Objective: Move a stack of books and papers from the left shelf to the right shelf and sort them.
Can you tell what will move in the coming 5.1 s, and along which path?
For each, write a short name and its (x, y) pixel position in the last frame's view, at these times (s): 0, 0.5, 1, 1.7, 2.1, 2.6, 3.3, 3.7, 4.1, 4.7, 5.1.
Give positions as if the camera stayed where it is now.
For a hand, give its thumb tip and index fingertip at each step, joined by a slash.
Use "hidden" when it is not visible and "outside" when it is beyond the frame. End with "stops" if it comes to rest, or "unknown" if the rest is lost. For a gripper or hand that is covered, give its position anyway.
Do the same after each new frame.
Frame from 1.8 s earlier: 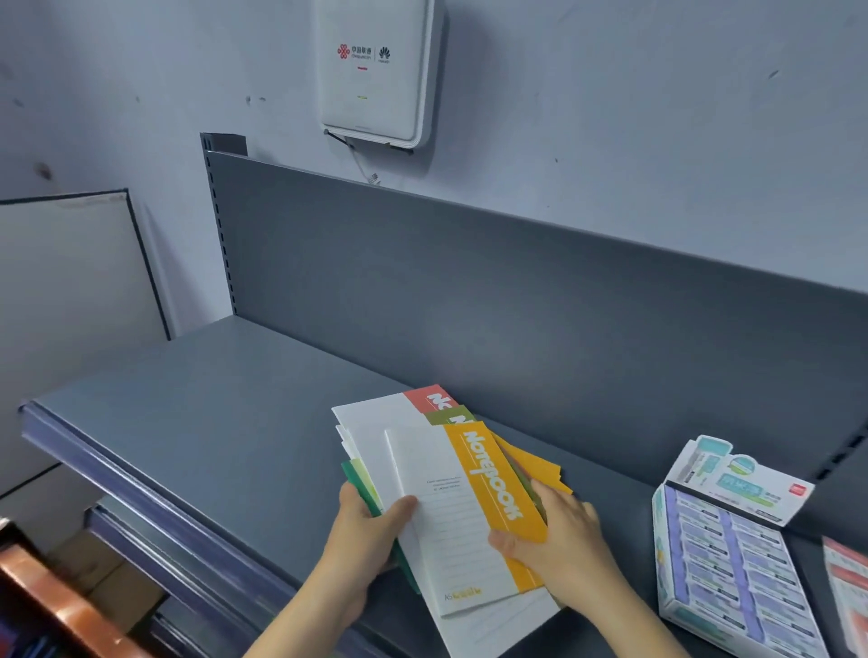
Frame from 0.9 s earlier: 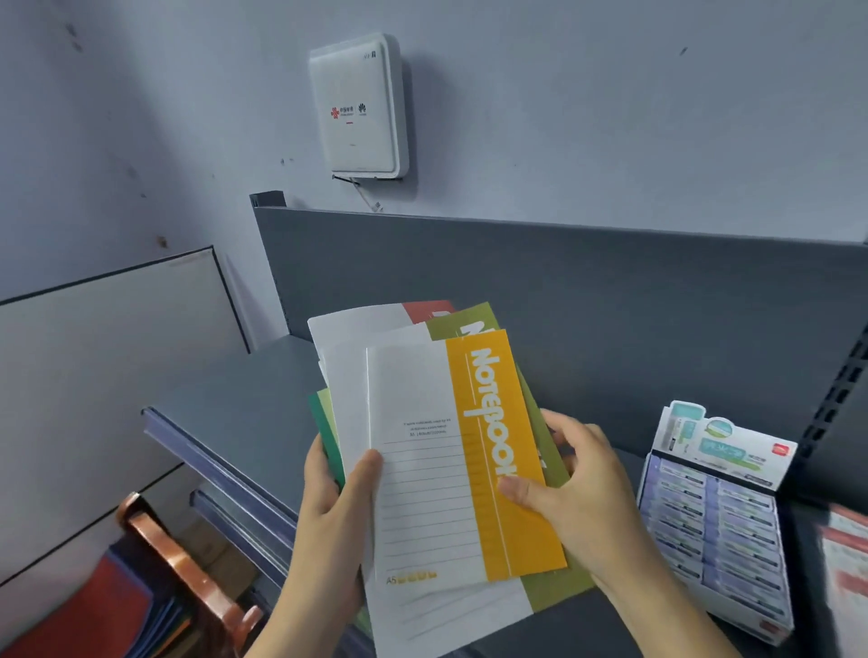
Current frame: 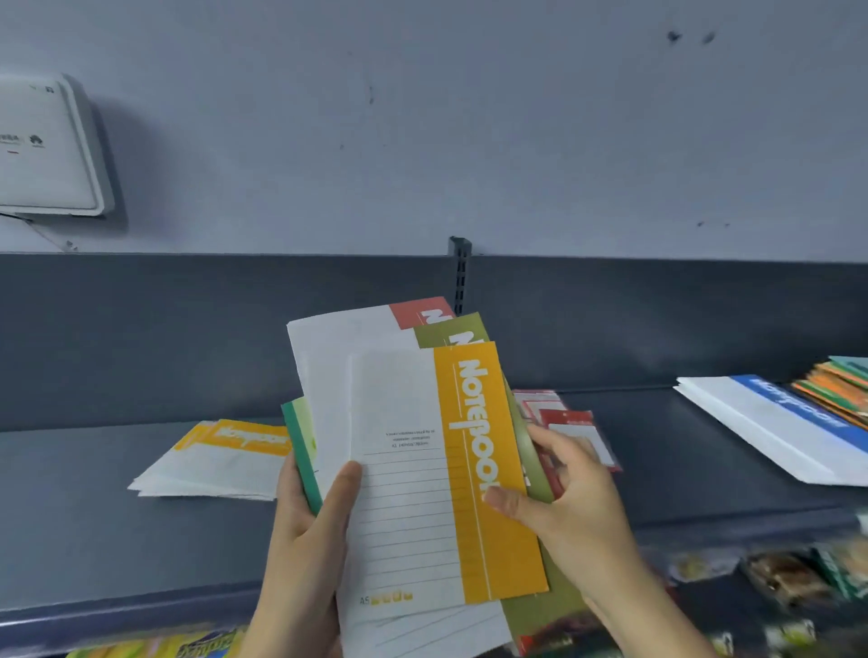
white and yellow notebook: (443, 475) (851, 498) outside outside outside outside outside stops
white and olive notebook: (441, 495) outside outside outside outside outside outside outside outside outside outside
white and red notebooks: (393, 414) (723, 433) (818, 438) (812, 357) (804, 360) outside (854, 356) (771, 329) (694, 336) (743, 376) (759, 401)
small green Gambit notebook: (305, 448) (663, 434) (774, 430) (772, 344) (765, 338) (842, 313) (829, 337) (762, 322) (688, 320) (703, 352) (714, 373)
bunch of white and yellow notebooks: hidden hidden hidden hidden hidden hidden hidden hidden hidden (735, 305) (733, 358)
left hand: (353, 458)/(334, 427) (709, 452)/(686, 421) (841, 445)/(814, 420) (837, 352)/(797, 332) (798, 342)/(792, 331) outside/(866, 315) outside/(850, 333) (795, 322)/(781, 315) (719, 325)/(697, 309) (749, 354)/(711, 338) (729, 362)/(706, 345)
right hand: (471, 487)/(505, 423) outside outside outside outside outside outside outside (851, 405)/(832, 373) (806, 360)/(791, 363) (822, 392)/(809, 388)

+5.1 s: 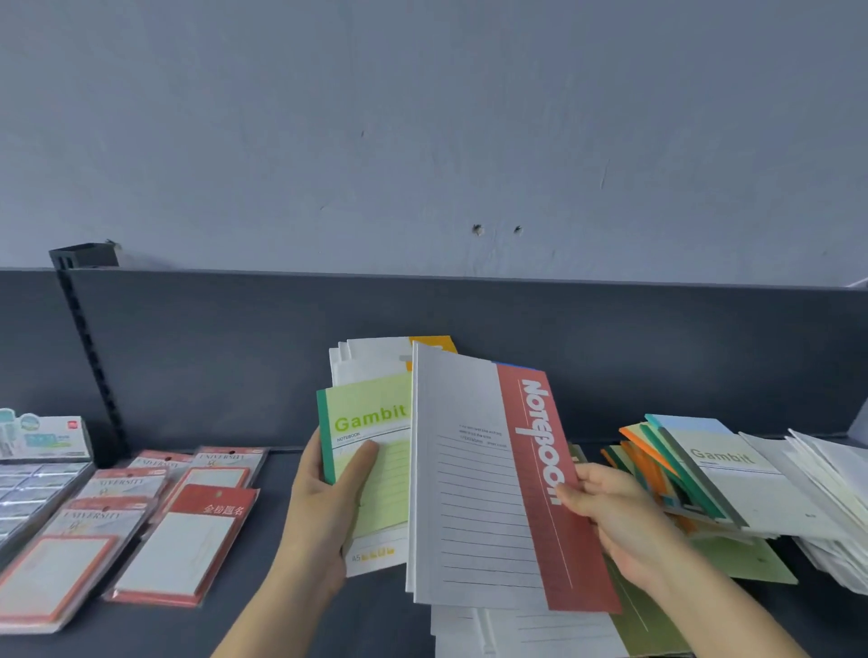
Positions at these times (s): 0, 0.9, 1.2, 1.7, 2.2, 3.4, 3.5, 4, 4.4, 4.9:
white and red notebooks: (502, 486) (559, 476) stops
small green Gambit notebook: (373, 454) (435, 432) (500, 453) (673, 422) (746, 480) (733, 480) stops
bunch of white and yellow notebooks: (391, 434) (473, 428) (514, 431) (579, 440) (615, 431) outside outside outside outside outside
left hand: (374, 442)/(354, 411) (431, 433)/(402, 380) (502, 451)/(427, 383) (555, 425)/(549, 416) (591, 416)/(584, 409) outside outside outside outside outside
right hand: (551, 488)/(539, 480) (500, 437)/(497, 392) (517, 452)/(534, 437) (703, 416)/(699, 414) (771, 469)/(786, 465) outside outside outside outside outside

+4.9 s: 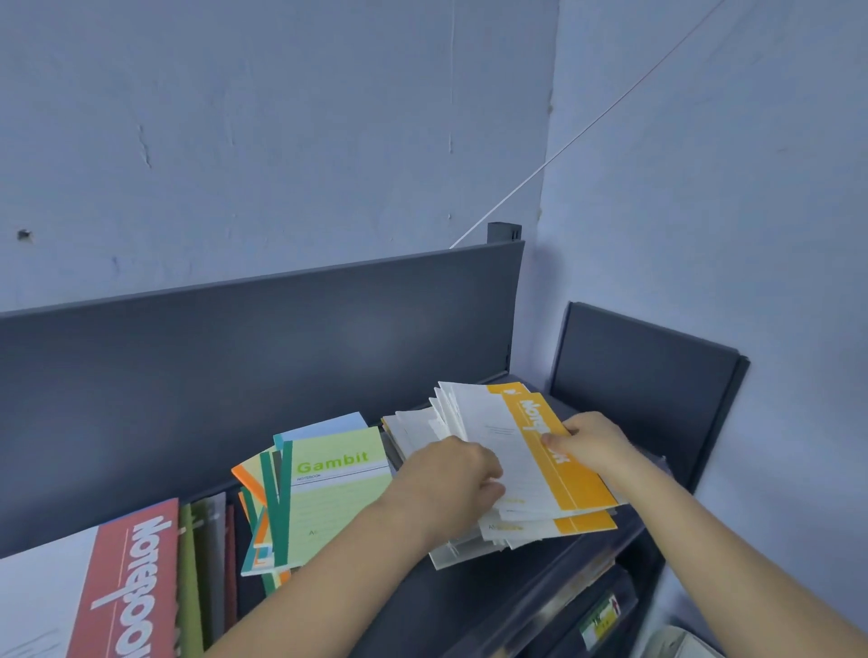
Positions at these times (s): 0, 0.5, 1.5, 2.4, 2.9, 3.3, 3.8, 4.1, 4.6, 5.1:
bunch of white and yellow notebooks: (526, 450) (504, 458) hidden hidden hidden hidden hidden hidden (474, 520) (474, 520)
left hand: (495, 471)/(485, 479) (453, 535)/(421, 531) unknown
right hand: (538, 433)/(551, 453) (498, 414)/(504, 398) unknown

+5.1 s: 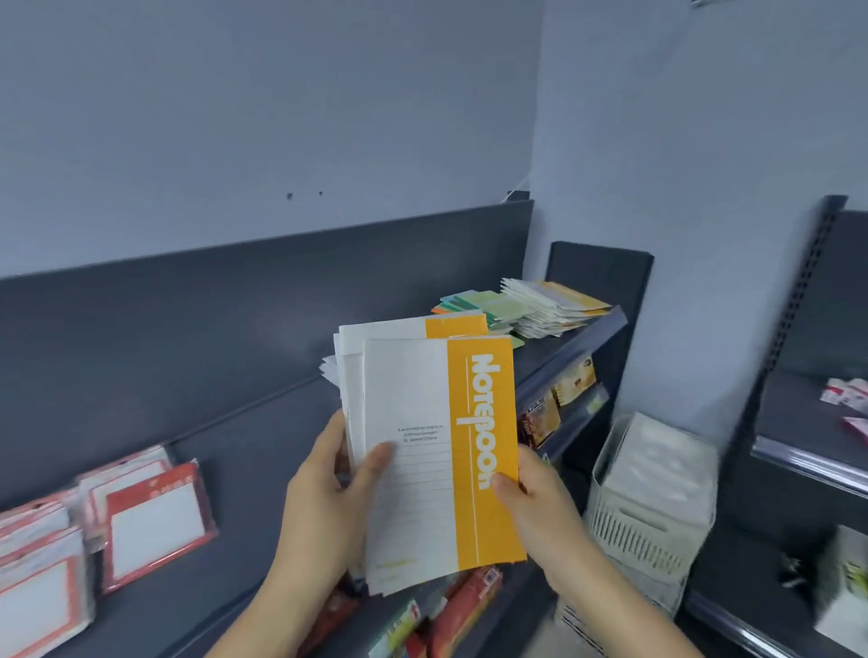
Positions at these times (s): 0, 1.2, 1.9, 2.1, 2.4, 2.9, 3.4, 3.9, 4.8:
white and red notebooks: (391, 380) (391, 380) (391, 380) (391, 380) (404, 391) (402, 390) (397, 394) (381, 374) (365, 300)
bunch of white and yellow notebooks: (434, 452) (558, 252) (547, 298) stops
left hand: (390, 440)/(391, 412) (457, 323)/(446, 311) (452, 349)/(424, 348) (452, 350)/(428, 352) (392, 378)/(363, 384) (379, 388)/(386, 390) (381, 391)/(384, 398) (375, 360)/(376, 354) (341, 355)/(332, 327)
right hand: (492, 468)/(472, 452) (584, 257)/(572, 262) (566, 286)/(553, 295) (534, 281)/(518, 279) (467, 353)/(450, 334) (438, 358)/(438, 343) (437, 361)/(445, 347) (409, 336)/(403, 341) (404, 282)/(410, 263)

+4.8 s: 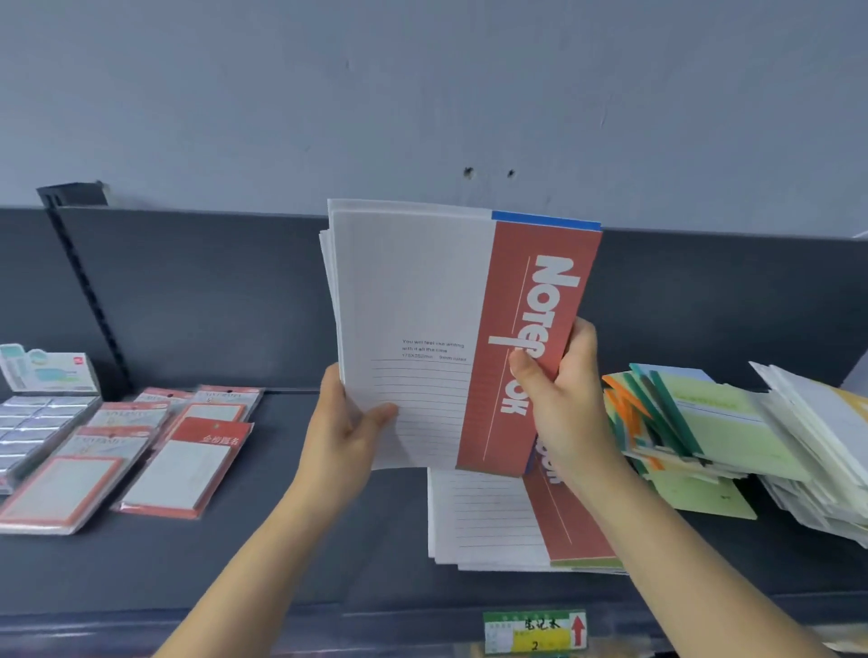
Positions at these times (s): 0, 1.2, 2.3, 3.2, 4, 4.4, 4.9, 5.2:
white and red notebooks: (454, 342) (318, 400) (327, 478) stops
stack of large notebooks with red-striped cover: (522, 516) (522, 516) (522, 516) (517, 478) (518, 482) (519, 478) (512, 388) (532, 397)
left hand: (386, 403)/(376, 366) (249, 440)/(243, 377) (277, 473)/(268, 451) (452, 488)/(450, 457) (448, 491)/(446, 462) (447, 487)/(446, 457) (453, 393)/(436, 395) (470, 411)/(458, 377)
right hand: (513, 341)/(539, 315) (374, 412)/(379, 371) (377, 464)/(370, 459) (557, 481)/(573, 461) (555, 472)/(563, 477) (551, 467)/(560, 470) (575, 423)/(591, 386) (576, 440)/(598, 394)

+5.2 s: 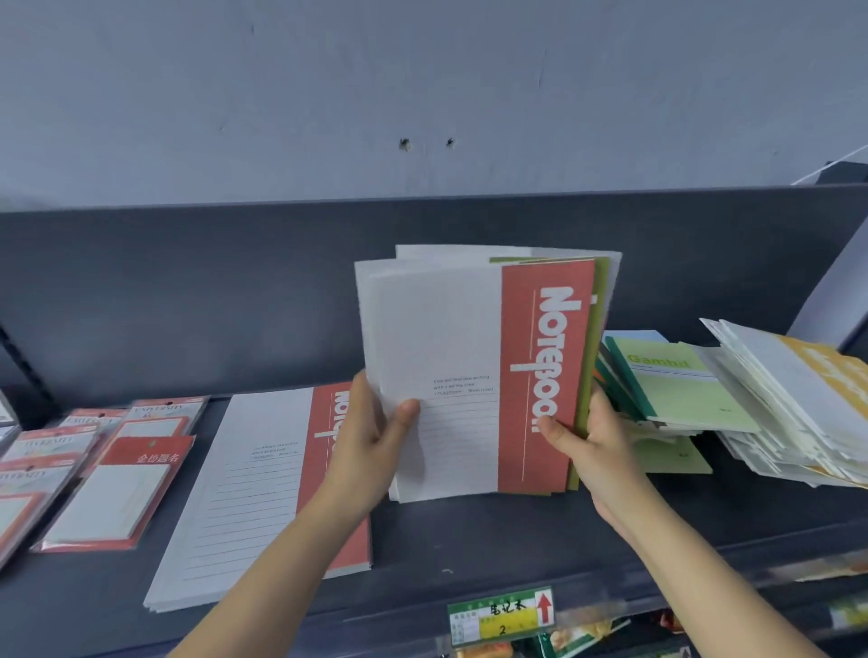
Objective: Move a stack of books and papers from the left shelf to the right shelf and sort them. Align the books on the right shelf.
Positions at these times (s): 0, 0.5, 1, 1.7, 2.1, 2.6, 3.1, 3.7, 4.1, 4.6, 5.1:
small green Gambit notebook: (681, 384) (681, 384) (681, 384) (681, 384) (681, 384) (681, 384) (681, 384) (656, 386) (650, 383) (530, 416) (496, 428)
stack of large notebooks with red-striped cover: (481, 376) (503, 386) (494, 350) (281, 456) (293, 474) (298, 472) (268, 472) stops
stack of small colorful notebooks: (658, 388) (658, 388) (658, 388) (658, 388) (658, 388) (658, 388) (658, 388) (622, 387) (618, 383) (501, 379) (489, 411)
left hand: (417, 398)/(402, 364) (443, 410)/(426, 364) (386, 381)/(392, 384) (183, 441)/(160, 485) (191, 468)/(174, 507) (195, 472)/(190, 497) (362, 444)/(358, 418) (631, 368)/(615, 390) (618, 373)/(618, 377) (486, 392)/(502, 337) (474, 423)/(468, 376)
right hand: (530, 415)/(549, 366) (529, 423)/(546, 378) (527, 398)/(530, 363) (329, 430)/(328, 447) (339, 453)/(347, 474) (349, 456)/(338, 471) (544, 389)/(541, 357) (685, 376)/(672, 372) (677, 364)/(676, 349) (543, 413)/(540, 363) (510, 433)/(509, 390)

